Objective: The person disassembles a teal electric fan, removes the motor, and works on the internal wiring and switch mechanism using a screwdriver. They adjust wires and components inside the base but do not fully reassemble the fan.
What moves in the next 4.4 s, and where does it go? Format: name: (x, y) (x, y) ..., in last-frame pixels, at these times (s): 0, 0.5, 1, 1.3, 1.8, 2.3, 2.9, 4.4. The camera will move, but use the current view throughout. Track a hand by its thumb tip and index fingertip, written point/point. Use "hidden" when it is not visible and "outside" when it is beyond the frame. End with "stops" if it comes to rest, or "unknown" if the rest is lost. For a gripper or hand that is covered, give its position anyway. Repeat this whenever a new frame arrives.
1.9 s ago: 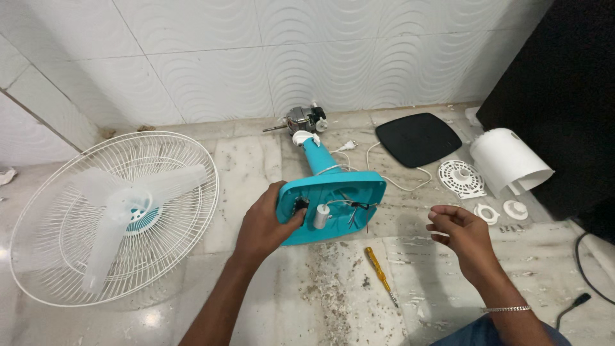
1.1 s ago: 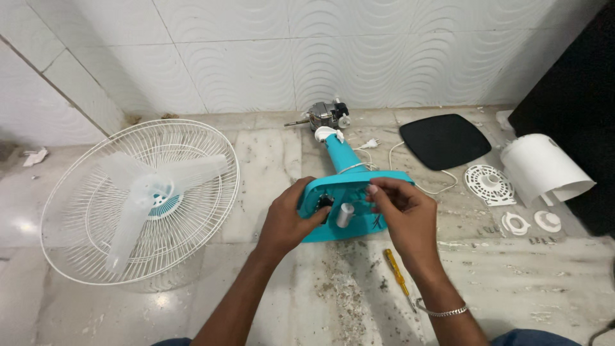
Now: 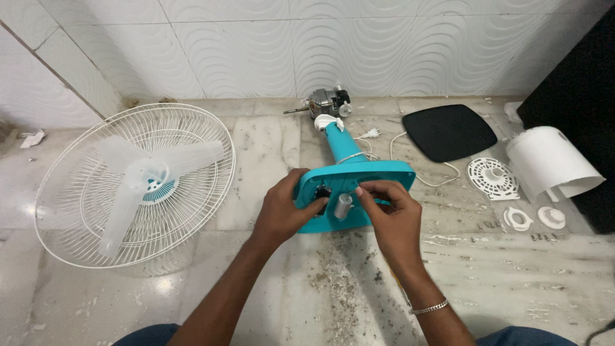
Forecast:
yellow-handled screwdriver: (396, 280) (396, 280) (396, 280) (396, 280) (396, 280) (396, 280) (396, 280) (461, 220)
right hand: (358, 192)/(359, 186) (332, 201)/(334, 192) (332, 198)/(335, 190) (332, 199)/(335, 190) (330, 197)/(337, 191) (334, 194)/(340, 190) (435, 241)/(437, 235) (452, 214)/(466, 205)

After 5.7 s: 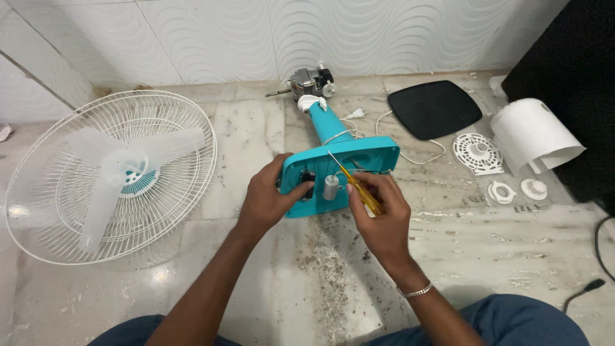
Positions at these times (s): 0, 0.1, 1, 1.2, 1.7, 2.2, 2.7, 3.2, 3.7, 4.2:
yellow-handled screwdriver: (356, 185) (358, 184) (340, 200) (340, 201) (337, 202) (354, 202) (343, 200) (332, 194) (334, 196) (355, 194)
right hand: (350, 188)/(356, 175) (349, 187)/(356, 175) (337, 208)/(342, 195) (336, 209)/(341, 195) (334, 202)/(341, 203) (349, 202)/(351, 202) (340, 207)/(343, 194) (335, 211)/(335, 197) (337, 200)/(338, 199) (358, 198)/(359, 194)

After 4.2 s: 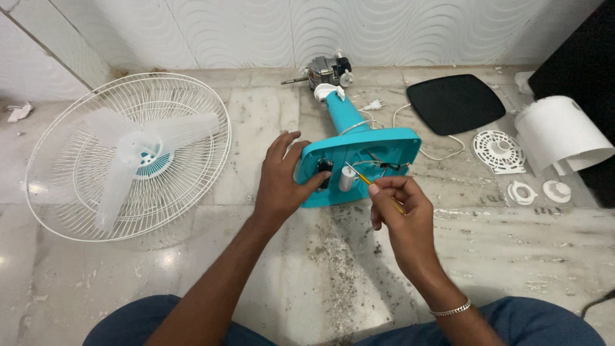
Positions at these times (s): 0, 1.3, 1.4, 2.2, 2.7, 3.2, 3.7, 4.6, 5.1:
yellow-handled screwdriver: (371, 185) (352, 191) (348, 190) (371, 184) (352, 193) stops
right hand: (373, 190)/(374, 186) (346, 196)/(352, 185) (345, 197)/(350, 189) (375, 189)/(378, 188) (348, 198)/(353, 184) (345, 197)/(352, 187) (361, 188)/(351, 193) (346, 196)/(350, 183) (346, 196)/(352, 182)

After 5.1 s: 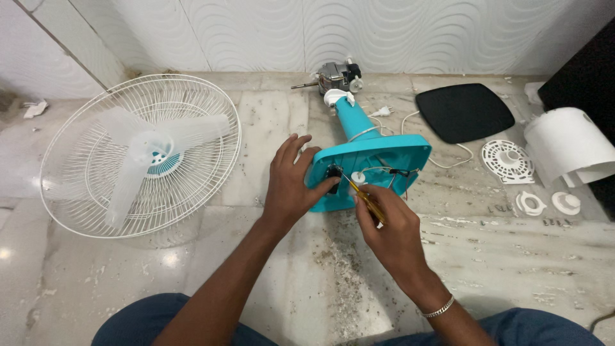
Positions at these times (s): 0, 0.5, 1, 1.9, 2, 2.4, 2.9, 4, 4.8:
yellow-handled screwdriver: (361, 196) (360, 196) (369, 190) (357, 195) (356, 195) (355, 193) (377, 197) (355, 190) (370, 189)
right hand: (357, 202)/(363, 188) (353, 198)/(360, 193) (375, 193)/(373, 196) (355, 205)/(355, 189) (354, 206)/(355, 191) (356, 196)/(356, 195) (371, 197)/(372, 191) (355, 205)/(355, 190) (377, 191)/(373, 190)

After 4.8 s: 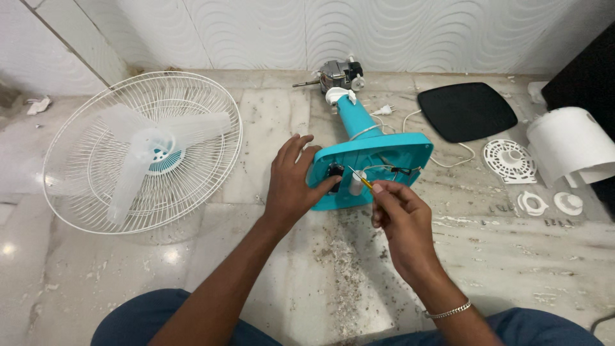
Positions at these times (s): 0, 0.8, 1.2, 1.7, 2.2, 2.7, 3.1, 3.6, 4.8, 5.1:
yellow-handled screwdriver: (371, 187) (361, 195) (357, 192) (369, 189) (365, 195) (361, 197) (358, 193) (376, 192) (364, 200) (362, 197)
right hand: (378, 190)/(374, 188) (358, 201)/(359, 182) (354, 199)/(357, 182) (379, 187)/(366, 193) (359, 199)/(363, 182) (354, 200)/(358, 184) (356, 190)/(357, 187) (383, 187)/(373, 191) (357, 203)/(360, 188) (356, 201)/(362, 189)

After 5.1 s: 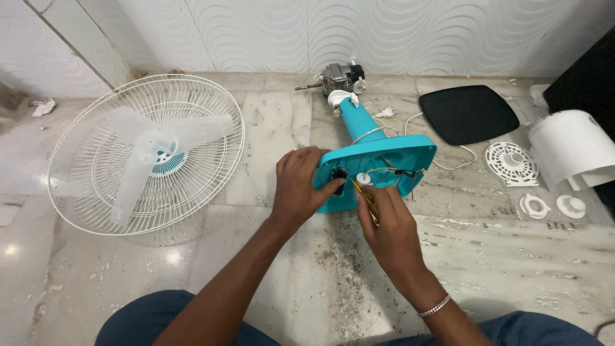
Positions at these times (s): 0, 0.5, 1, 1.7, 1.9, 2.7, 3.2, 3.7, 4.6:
yellow-handled screwdriver: (364, 197) (367, 196) (375, 197) (367, 196) (367, 197) (362, 194) (382, 192) (366, 198) (365, 197)
right hand: (357, 202)/(363, 190) (377, 190)/(363, 193) (367, 195)/(372, 185) (359, 201)/(366, 188) (359, 199)/(366, 188) (373, 190)/(366, 195) (378, 190)/(378, 185) (358, 201)/(363, 186) (356, 198)/(362, 186)

